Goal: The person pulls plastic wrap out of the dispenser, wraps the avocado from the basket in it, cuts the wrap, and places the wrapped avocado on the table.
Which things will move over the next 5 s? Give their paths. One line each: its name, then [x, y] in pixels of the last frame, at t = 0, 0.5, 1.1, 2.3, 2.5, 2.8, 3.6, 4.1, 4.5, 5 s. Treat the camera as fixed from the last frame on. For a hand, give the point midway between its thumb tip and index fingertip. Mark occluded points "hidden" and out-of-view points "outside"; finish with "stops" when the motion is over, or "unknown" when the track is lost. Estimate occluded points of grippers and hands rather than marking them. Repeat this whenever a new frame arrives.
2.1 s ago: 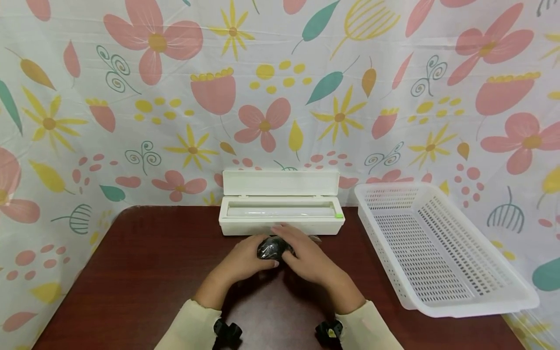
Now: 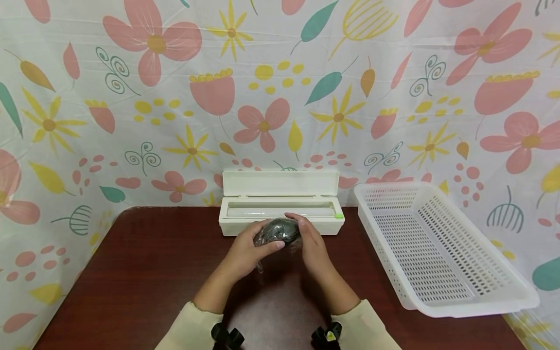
left hand: [290, 232] [296, 237] [297, 240] [290, 236] [286, 235] [283, 239] [282, 240] [277, 229] [265, 211] [274, 216]
right hand: [302, 217] [309, 215] [306, 218] [298, 222] [296, 222] [293, 224] [292, 226] [296, 222] [303, 218] [296, 221]

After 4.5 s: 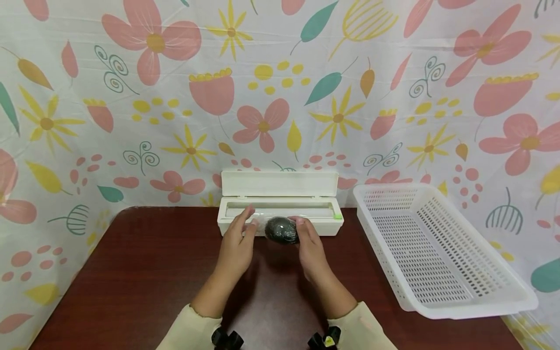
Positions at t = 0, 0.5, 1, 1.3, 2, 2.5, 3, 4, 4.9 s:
dark green avocado: [282, 230] [278, 235] [273, 241] [272, 243] [273, 245] [273, 245] [270, 247] [274, 251] [274, 254]
sheet of clear plastic wrap: [277, 228] [277, 234] [273, 241] [272, 243] [273, 245] [273, 245] [270, 247] [274, 250] [274, 253]
left hand: [264, 212] [273, 217] [278, 224] [279, 227] [279, 227] [279, 229] [276, 228] [278, 236] [278, 243]
right hand: [302, 218] [295, 221] [288, 225] [287, 225] [286, 227] [286, 227] [283, 230] [278, 246] [279, 249]

